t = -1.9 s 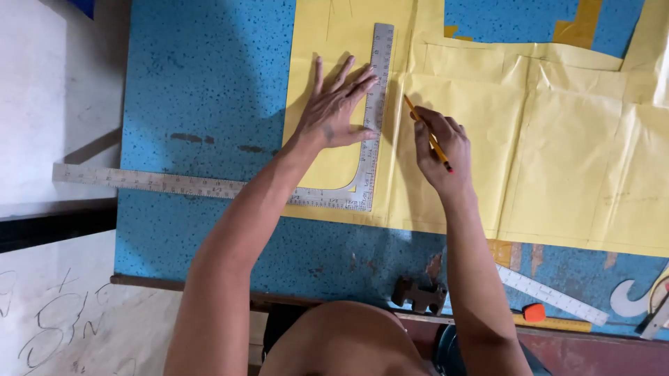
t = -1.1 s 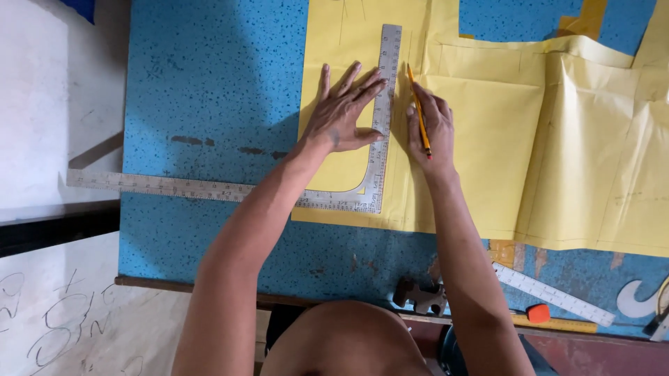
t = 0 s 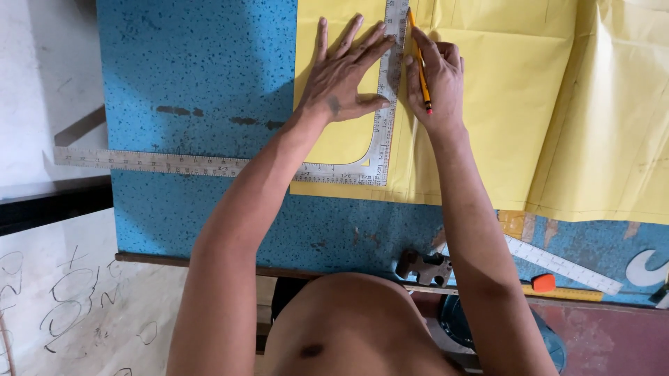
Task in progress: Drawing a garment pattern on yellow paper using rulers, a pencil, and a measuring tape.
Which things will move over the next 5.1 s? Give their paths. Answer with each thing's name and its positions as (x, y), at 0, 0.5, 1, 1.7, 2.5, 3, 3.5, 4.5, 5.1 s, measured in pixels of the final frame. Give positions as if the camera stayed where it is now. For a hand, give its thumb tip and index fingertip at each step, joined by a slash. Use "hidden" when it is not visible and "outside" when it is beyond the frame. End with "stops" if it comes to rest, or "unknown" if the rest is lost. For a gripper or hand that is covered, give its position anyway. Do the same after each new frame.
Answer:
yellow pencil: (420, 63) (420, 63) (421, 62) (424, 23) (464, 191) (465, 189) (658, 208) hidden hidden
metal L-square ruler: (328, 173) (328, 174) (327, 175) (326, 175) (326, 178) (330, 175) (321, 144) (347, 169) (348, 175)
left hand: (395, 105)/(391, 37) (393, 105)/(392, 37) (391, 106)/(393, 38) (390, 106)/(391, 39) (389, 109)/(392, 40) (392, 105)/(397, 39) (364, 60)/(364, 23) (401, 101)/(391, 50) (404, 106)/(400, 58)
right hand: (411, 59)/(415, 30) (412, 59)/(415, 29) (413, 58)/(415, 29) (414, 18)/outside (457, 189)/(460, 163) (450, 184)/(461, 161) (643, 188)/outside unknown

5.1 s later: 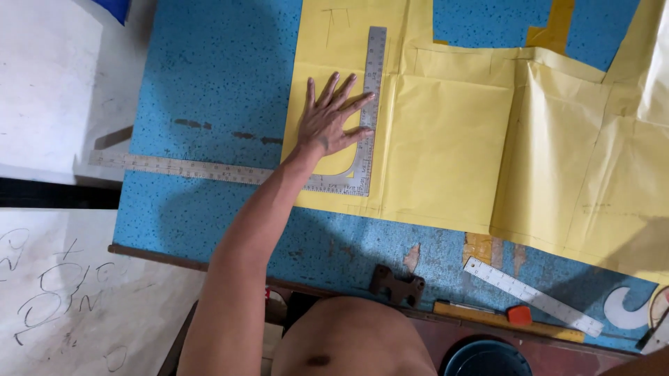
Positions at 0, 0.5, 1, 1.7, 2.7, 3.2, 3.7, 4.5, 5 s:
yellow pencil: hidden (610, 252) (561, 261) (646, 236) (463, 214) (438, 280) (525, 316) (611, 276) (621, 272)
pink measuring tape: hidden (644, 215) (575, 209) (559, 228) (556, 241) (452, 252) (436, 254) (486, 295) (469, 286)
metal L-square ruler: (324, 183) (326, 183) (320, 163) (321, 164) (311, 164) stops
left hand: (373, 126)/(372, 91) (375, 134)/(374, 93) (369, 105)/(366, 78) (371, 106)/(367, 79) (410, 178)/(430, 205) (340, 161)/(348, 162) (261, 142)/(274, 139) (247, 178)/(268, 184) (239, 198)/(222, 178)

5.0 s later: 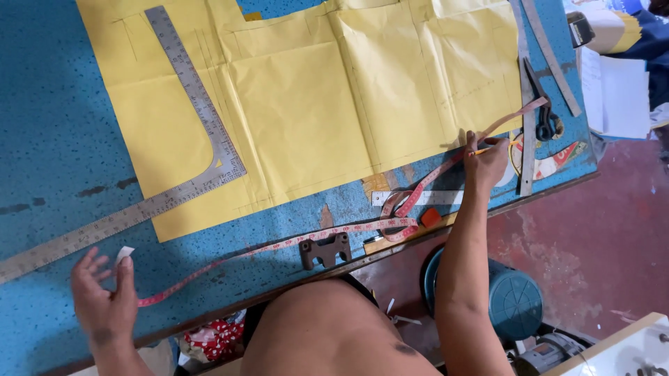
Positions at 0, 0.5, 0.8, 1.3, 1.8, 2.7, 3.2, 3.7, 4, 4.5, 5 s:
yellow pencil: (487, 149) (439, 155) (329, 207) (313, 213) (291, 227) (287, 217) (284, 230) (283, 226) (286, 229) (288, 238) (286, 241)
pink measuring tape: (382, 222) (381, 223) (385, 222) (318, 225) (298, 229) (284, 222) (278, 221) (277, 222) stops
left hand: (124, 260)/(92, 251) (264, 234)/(262, 215) (291, 199)/(296, 197) (245, 129)/(233, 115) (239, 112)/(214, 75) (260, 135)/(236, 102) (258, 136)/(241, 104) (261, 144)/(244, 113) (262, 157)/(242, 123) (261, 158)/(242, 126) (264, 162)/(243, 127)
right hand: (471, 132)/(486, 145) (429, 136)/(430, 133) (309, 208)/(305, 202) (294, 220)/(292, 207) (286, 231)/(276, 213) (289, 222)/(271, 202) (283, 233)/(269, 214) (282, 229)/(267, 209) (287, 231)/(271, 208) (290, 242)/(274, 215) (290, 242)/(273, 219)

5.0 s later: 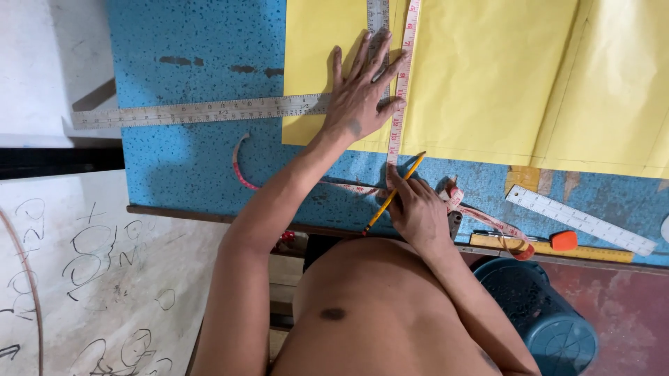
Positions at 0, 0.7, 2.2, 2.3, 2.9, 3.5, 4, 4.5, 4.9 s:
yellow pencil: (394, 194) (396, 192) (435, 188) (435, 192) (415, 187) (414, 184) (410, 184) (420, 183) (414, 212)
left hand: (406, 100)/(405, 50) (395, 117)/(403, 67) (396, 145)/(396, 90) (394, 147)/(396, 91) (390, 155)/(398, 96) (417, 23)/outside (418, 17)/outside (401, 134)/(404, 111) (399, 134)/(403, 106)
right hand: (397, 196)/(391, 166) (396, 195)/(393, 164) (419, 181)/(415, 162) (418, 179)/(416, 162) (401, 173)/(397, 150) (405, 167)/(403, 150) (405, 167)/(403, 149) (407, 166)/(404, 147) (397, 198)/(397, 182)

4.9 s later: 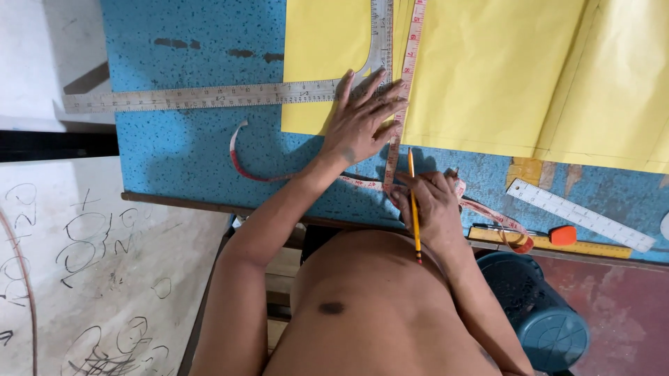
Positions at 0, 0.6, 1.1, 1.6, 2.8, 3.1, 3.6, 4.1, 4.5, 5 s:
yellow pencil: (415, 206) (405, 206) (405, 200) (405, 201) (402, 195) (403, 195) (403, 195) (403, 206) (406, 208) (405, 191)

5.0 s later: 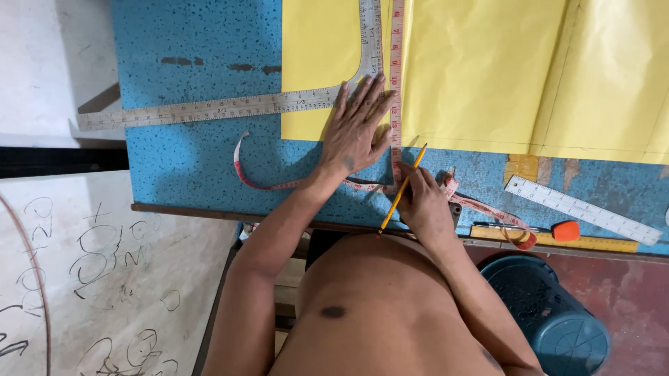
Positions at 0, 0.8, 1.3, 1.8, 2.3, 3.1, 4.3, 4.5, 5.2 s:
yellow pencil: (402, 190) (397, 186) (399, 169) (396, 171) (398, 169) (453, 157) (456, 147) stops
left hand: (391, 131)/(396, 91) (393, 143)/(397, 87) (391, 146)/(396, 88) (409, 59)/(408, 13) (413, 9)/outside (390, 132)/(397, 118) (386, 142)/(394, 115) stops
right hand: (400, 185)/(398, 166) (394, 180)/(391, 158) (403, 162)/(393, 137) (400, 174)/(396, 133) (401, 168)/(397, 134) (435, 147)/(421, 129) (424, 138)/(413, 134) stops

